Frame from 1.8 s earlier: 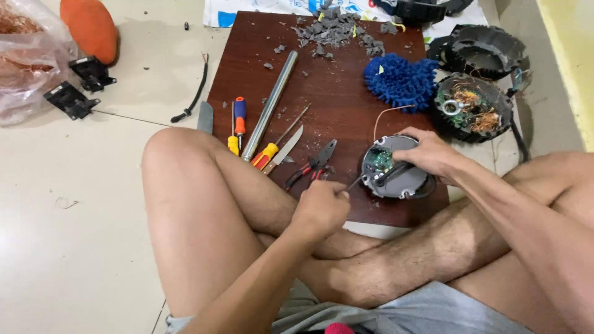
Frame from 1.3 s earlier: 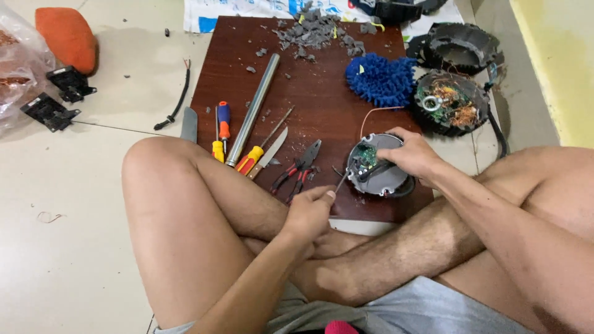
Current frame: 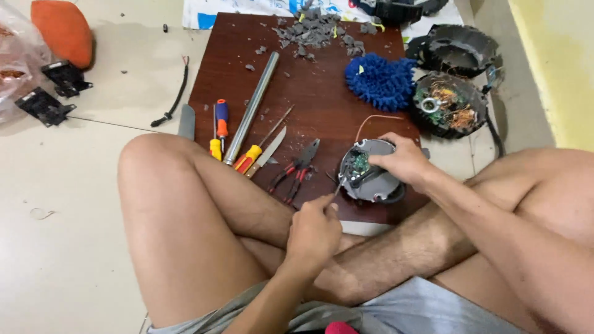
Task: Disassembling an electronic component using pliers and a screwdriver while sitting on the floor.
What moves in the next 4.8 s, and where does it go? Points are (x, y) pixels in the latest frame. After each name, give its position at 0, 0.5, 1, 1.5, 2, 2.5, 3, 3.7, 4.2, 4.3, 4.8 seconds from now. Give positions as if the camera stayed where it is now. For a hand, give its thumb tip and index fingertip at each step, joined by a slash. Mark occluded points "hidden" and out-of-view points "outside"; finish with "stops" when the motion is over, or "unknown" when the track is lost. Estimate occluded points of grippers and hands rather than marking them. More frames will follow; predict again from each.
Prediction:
long screwdriver with dark blue handle: (335, 195) (317, 175) (325, 181) (339, 200) (330, 193) (324, 187) (320, 180) (325, 175) (334, 181) (336, 183) (345, 190)
left hand: (332, 207)/(331, 197) (308, 174)/(313, 183) (318, 184)/(320, 191) (337, 201)/(336, 199) (331, 197)/(329, 192) (319, 191)/(321, 184) (317, 180)/(319, 174) (300, 174)/(294, 181) (324, 178)/(315, 176) (328, 182)/(317, 178) (340, 196)/(343, 194)
right hand: (371, 162)/(374, 144) (371, 164)/(375, 142) (370, 163)/(369, 143) (376, 163)/(383, 147) (374, 164)/(379, 145) (373, 164)/(378, 143) (371, 167)/(375, 144) (370, 165)/(372, 143) (363, 161)/(361, 140) (366, 161)/(366, 140) (379, 159)/(381, 136)

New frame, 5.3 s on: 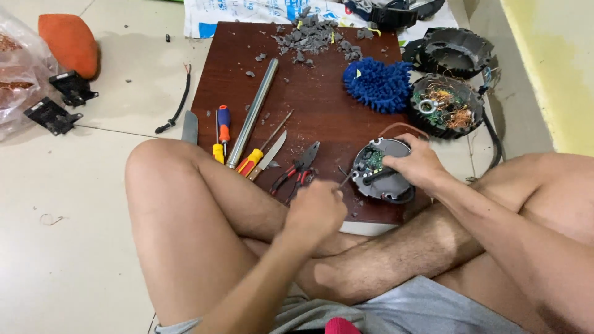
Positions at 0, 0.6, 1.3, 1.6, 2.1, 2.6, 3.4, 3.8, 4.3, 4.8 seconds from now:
round grey motor with green circuit board and black cable: (383, 170) (376, 174) (372, 174) (372, 175) (371, 174) (371, 174) (370, 155) (364, 160) (369, 171) (370, 178)
long screwdriver with dark blue handle: (340, 187) (335, 199) (338, 212) (336, 198) (336, 189) (342, 187) (338, 203) (340, 210) (352, 213) (359, 214)
left hand: (338, 197)/(338, 191) (331, 201)/(335, 198) (336, 217)/(338, 209) (331, 199)/(337, 193) (333, 195)/(334, 189) (341, 190)/(340, 182) (344, 207)/(336, 199) (347, 217)/(343, 213) (351, 226)/(353, 212) (355, 229)/(356, 226)
right hand: (385, 163)/(392, 146) (377, 166)/(385, 144) (374, 167)/(384, 146) (373, 168)/(382, 148) (373, 168)/(383, 148) (374, 167)/(384, 146) (399, 137)/(390, 144) (386, 138)/(393, 142) (377, 140)/(390, 150) (373, 140)/(375, 151)

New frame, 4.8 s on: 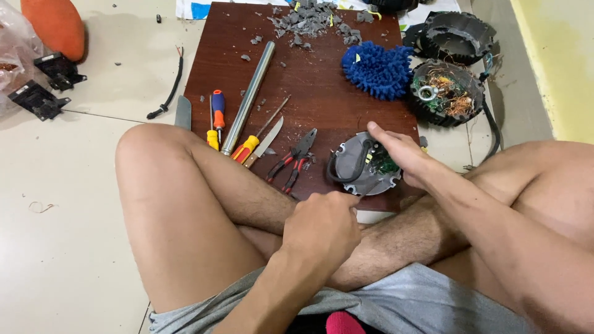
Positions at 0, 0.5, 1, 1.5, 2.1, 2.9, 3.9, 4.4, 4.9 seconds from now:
round grey motor with green circuit board and black cable: (368, 164) (366, 164) (366, 162) (365, 161) (373, 155) (369, 155) (367, 147) stops
long screwdriver with dark blue handle: (357, 199) hidden hidden hidden (380, 212) (371, 192) (332, 183) (338, 187) (348, 186)
left hand: (352, 215)/(353, 212) (363, 226)/(357, 220) (352, 218)/(348, 216) (367, 229)/(365, 226) (381, 221)/(377, 211) (371, 202)/(376, 190) (328, 189)/(335, 182) (333, 197)/(334, 189) (350, 201)/(341, 195)
right hand: (371, 126)/(373, 137) (372, 123)/(376, 136) (374, 124)/(381, 136) (375, 122)/(377, 139) (388, 117)/(378, 138) (391, 119)/(372, 138) (387, 122)/(401, 132) (385, 125)/(390, 129) (384, 121)/(392, 123)

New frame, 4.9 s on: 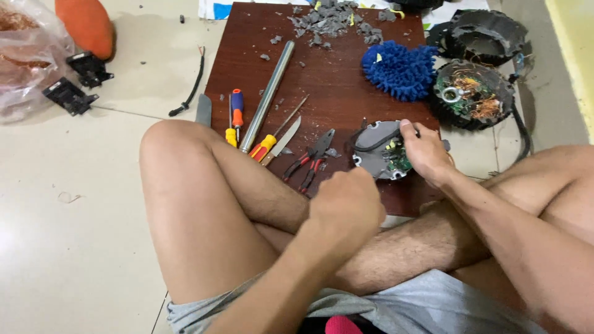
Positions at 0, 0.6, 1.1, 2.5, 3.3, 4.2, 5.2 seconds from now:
long screwdriver with dark blue handle: (366, 186) (379, 186) (374, 181) (344, 185) (347, 200) (347, 198) (343, 202)
left hand: (368, 202)/(359, 196) (382, 199)/(383, 195) (375, 200)/(372, 185) (331, 195)/(335, 188) (342, 204)/(344, 193) (346, 204)/(347, 193) (348, 206)/(346, 194)
right hand: (405, 121)/(413, 124) (412, 118)/(424, 120) (411, 117)/(423, 119) (398, 123)/(398, 128) (393, 120)/(393, 128) (388, 143)/(410, 126) (386, 166)/(396, 157)

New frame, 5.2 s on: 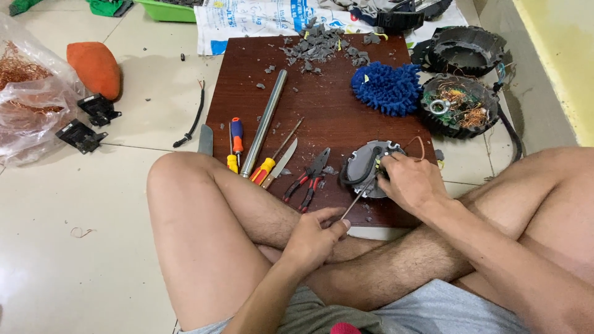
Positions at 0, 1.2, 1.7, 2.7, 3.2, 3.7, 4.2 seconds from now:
long screwdriver with dark blue handle: (343, 218) (342, 218) (342, 218) (343, 217) (343, 218) (341, 214) (334, 201)
left hand: (348, 221)/(345, 210) (347, 224)/(343, 218) (347, 223)/(345, 219) (347, 223)/(346, 221) (347, 223)/(345, 221) (347, 220)/(342, 213) (337, 205)/(335, 196)
right hand: (382, 180)/(390, 171) (382, 180)/(387, 168) (381, 176)/(384, 164) stops

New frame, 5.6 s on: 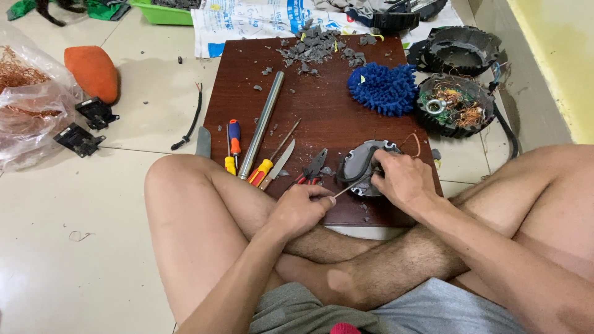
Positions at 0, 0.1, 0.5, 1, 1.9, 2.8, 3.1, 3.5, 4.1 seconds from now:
right hand: (373, 178)/(378, 165) (372, 177)/(379, 165) (373, 177)/(379, 165) (373, 177)/(380, 166) (374, 176)/(380, 165) (358, 128)/(359, 118) (379, 118)/(392, 101) (386, 162)/(393, 156) (370, 178)/(399, 144)

